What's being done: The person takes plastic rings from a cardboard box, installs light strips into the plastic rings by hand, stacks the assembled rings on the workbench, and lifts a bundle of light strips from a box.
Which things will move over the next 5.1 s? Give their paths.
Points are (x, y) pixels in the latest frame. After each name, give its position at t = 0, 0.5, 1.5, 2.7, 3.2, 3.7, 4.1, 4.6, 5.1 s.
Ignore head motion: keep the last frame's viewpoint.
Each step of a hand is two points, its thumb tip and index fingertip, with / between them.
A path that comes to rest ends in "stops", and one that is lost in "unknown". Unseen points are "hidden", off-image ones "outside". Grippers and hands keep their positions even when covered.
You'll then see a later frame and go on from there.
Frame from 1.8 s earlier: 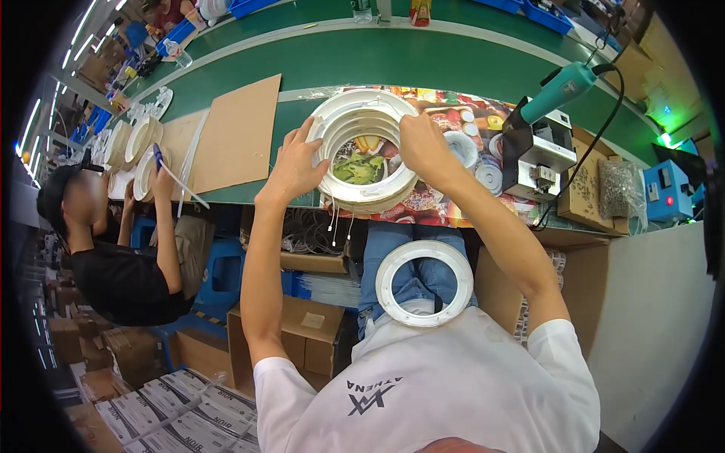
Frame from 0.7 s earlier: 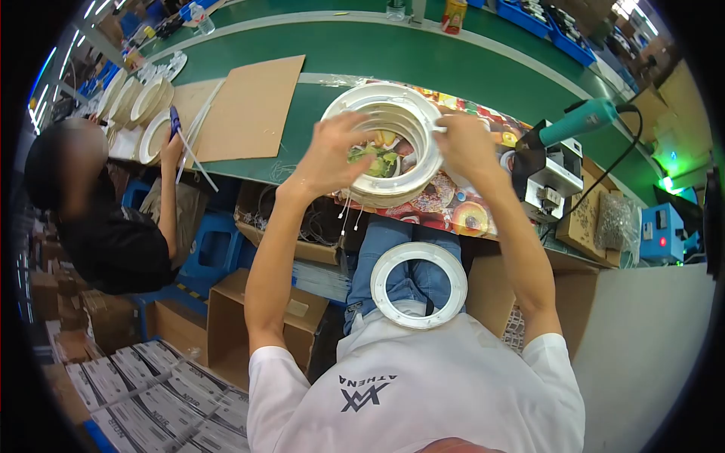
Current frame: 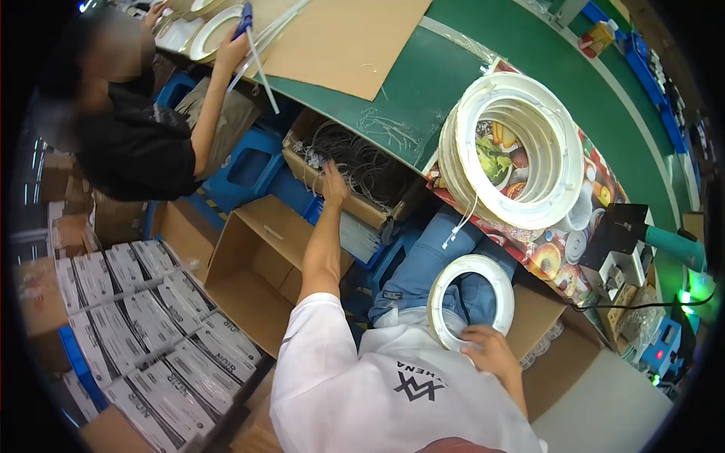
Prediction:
white plastic ring: (471, 302) (479, 307) (559, 136) (534, 143) (572, 258) (619, 277) (600, 264) (549, 244) (520, 203)
stack of white plastic rings: (511, 152) (511, 152) (511, 152) (511, 152) (511, 152) (512, 152) (462, 109) (406, 50) (408, 52)
light strip with white wires: hidden hidden (287, 191) (321, 208) (329, 382) (432, 286) (477, 234) (464, 202) (462, 324)
left hand: (345, 183)/(330, 160) (336, 186)/(333, 182) (279, 189)/(278, 187) (247, 275)/(243, 267) (337, 274)/(350, 252) (551, 210)/(556, 183) (501, 160)/(500, 149) (454, 87)/(448, 71) (397, 349)/(427, 330)
right hand: (462, 350)/(466, 333) (476, 358)/(481, 338) (541, 230)/(550, 219) (529, 236)/(535, 226) (565, 360)/(576, 358) (568, 362)/(582, 366) (561, 346)/(577, 352) (541, 326)/(544, 329) (535, 278)/(535, 275)

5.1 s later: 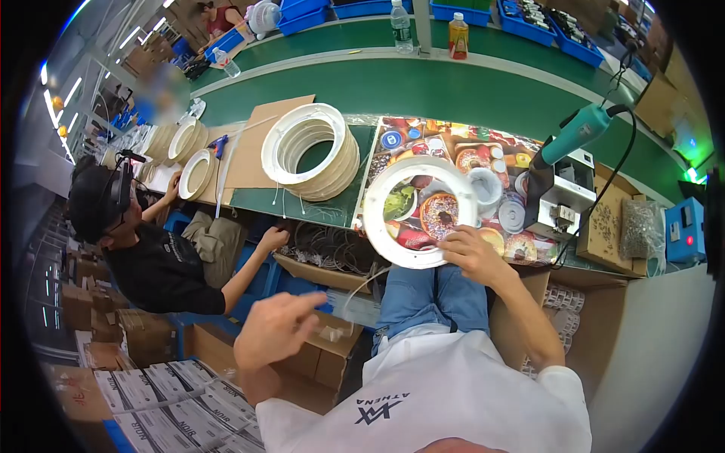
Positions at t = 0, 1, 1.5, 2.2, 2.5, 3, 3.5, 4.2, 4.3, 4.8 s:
white plastic ring: (420, 212) (401, 207) (401, 207) (401, 207) (401, 207) (401, 207) (401, 207) (416, 220) (412, 219) (407, 213)
light strip with white wires: (353, 294) (407, 307) (391, 300) (383, 299) (405, 295) (444, 272) (481, 296) (458, 248) (442, 232) (437, 200)
left hand: (316, 320)/(323, 299) (364, 354)/(375, 333) (360, 301)/(363, 295) (331, 295)/(332, 294) (343, 282)/(342, 278) (397, 285)/(395, 286) (423, 193)/(437, 183) (378, 184)/(374, 184) (372, 195)/(368, 193) (411, 262)/(406, 223)
right hand: (458, 258)/(450, 254) (423, 334)/(420, 303) (448, 365)/(429, 355) (428, 331)/(425, 326) (478, 308)/(470, 304) (503, 266)/(497, 274) (516, 267)/(510, 277) (512, 242)/(500, 247) (500, 235)/(489, 239) (480, 212)/(465, 219)

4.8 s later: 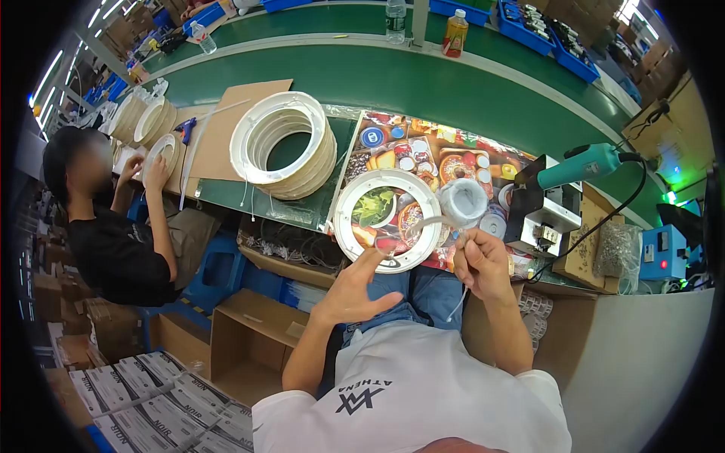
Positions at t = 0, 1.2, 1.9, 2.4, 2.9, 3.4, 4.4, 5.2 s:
light strip with white wires: (428, 223) (388, 178) (416, 218) (390, 285) (404, 348) (358, 201) (393, 176) (392, 176)
left hand: (394, 285)/(390, 241) (318, 215)/(329, 213) (477, 372)/(489, 349) (381, 337)/(385, 320) (365, 364)/(371, 346) (321, 237)/(317, 230) (347, 214)/(344, 206) (347, 224)/(344, 214)
right hand: (475, 242)/(456, 246) (473, 221)/(461, 220) (389, 245)/(367, 241) (383, 310)/(374, 302) (438, 303)/(431, 256) (454, 274)/(442, 275) (431, 208)/(429, 195) (429, 210)/(428, 201)

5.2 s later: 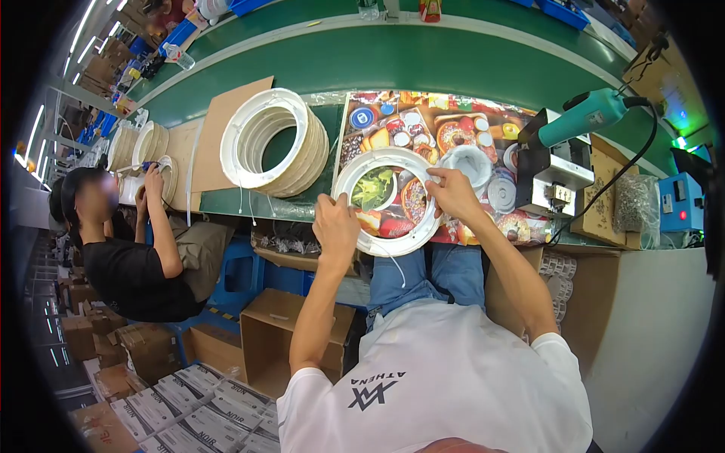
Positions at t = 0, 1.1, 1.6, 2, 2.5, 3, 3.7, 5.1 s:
white plastic ring: (389, 202) (387, 202) (389, 201) (390, 202) (390, 204) (387, 203) (321, 177) (268, 131)
light strip with white wires: (385, 155) (385, 157) (385, 157) (387, 158) (387, 159) (380, 158) (283, 120) hidden
left hand: (347, 211)/(344, 202) (351, 221)/(347, 197) (353, 223)/(349, 199) (354, 223)/(349, 198) (353, 222)/(346, 198) (345, 226)/(331, 203) (248, 202)/(245, 191) (225, 170)/(241, 157)
right hand: (429, 184)/(428, 174) (426, 192)/(426, 188) (429, 196)/(430, 186) (421, 224)/(420, 196) (427, 218)/(426, 191) (419, 189)/(404, 165) (385, 135)/(380, 122) (313, 107)/(305, 108)

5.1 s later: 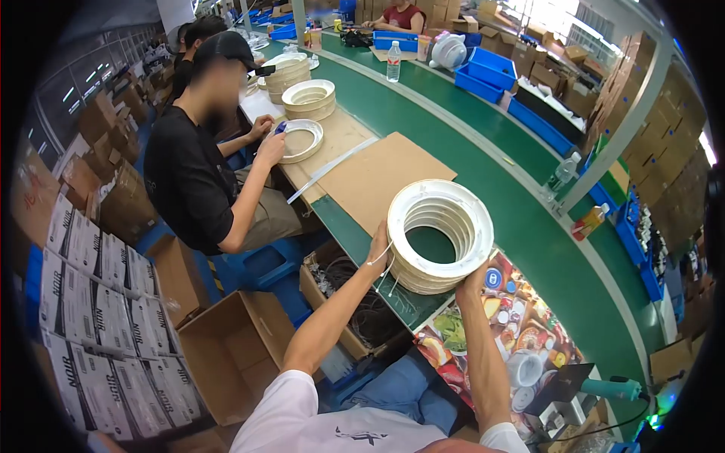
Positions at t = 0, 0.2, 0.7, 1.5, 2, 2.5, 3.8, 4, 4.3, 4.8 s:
white plastic ring: (439, 228) (438, 210) (369, 132) hidden hidden hidden hidden hidden hidden hidden
stack of white plastic rings: (437, 241) (435, 221) (371, 150) (374, 165) stops
left hand: (383, 217)/(397, 217) (379, 196)/(394, 194) (331, 158)/(327, 149) (326, 298)/(327, 294) (515, 309)/(519, 301) (551, 326)/(560, 318) (355, 295)/(349, 291) (341, 301)/(337, 296) (338, 290)/(331, 288) (333, 279)/(328, 280)
right hand: (485, 250)/(475, 240) (486, 228)/(476, 220) (416, 145)/(404, 146) (429, 288)/(424, 286) (422, 396)/(420, 392) (423, 387)/(419, 383) (418, 400)/(417, 395) (411, 401)/(410, 396) (402, 398)/(402, 391) (400, 395)/(400, 389)

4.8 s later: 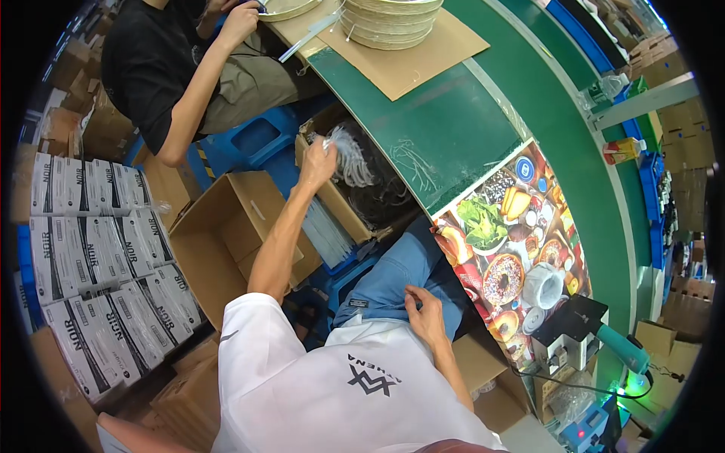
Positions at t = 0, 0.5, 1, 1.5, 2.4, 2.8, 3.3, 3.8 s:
bundle of light strips: (353, 159) (359, 169) (345, 176) (330, 194) (322, 162) (326, 174) (354, 170) (341, 177)
left hand: (334, 145)/(328, 148) (335, 155)/(328, 154) (309, 163)/(306, 159) (284, 218)/(283, 209) (263, 111)/(264, 110) (271, 87)/(264, 89) (306, 94)/(301, 90) (246, 90)/(245, 87)
right hand: (409, 298)/(409, 289) (398, 288)/(397, 277) (386, 209)/(393, 198) (347, 165)/(368, 144) (391, 204)/(394, 191) (390, 229)/(394, 222) (420, 225)/(419, 230) (405, 258)/(406, 252)

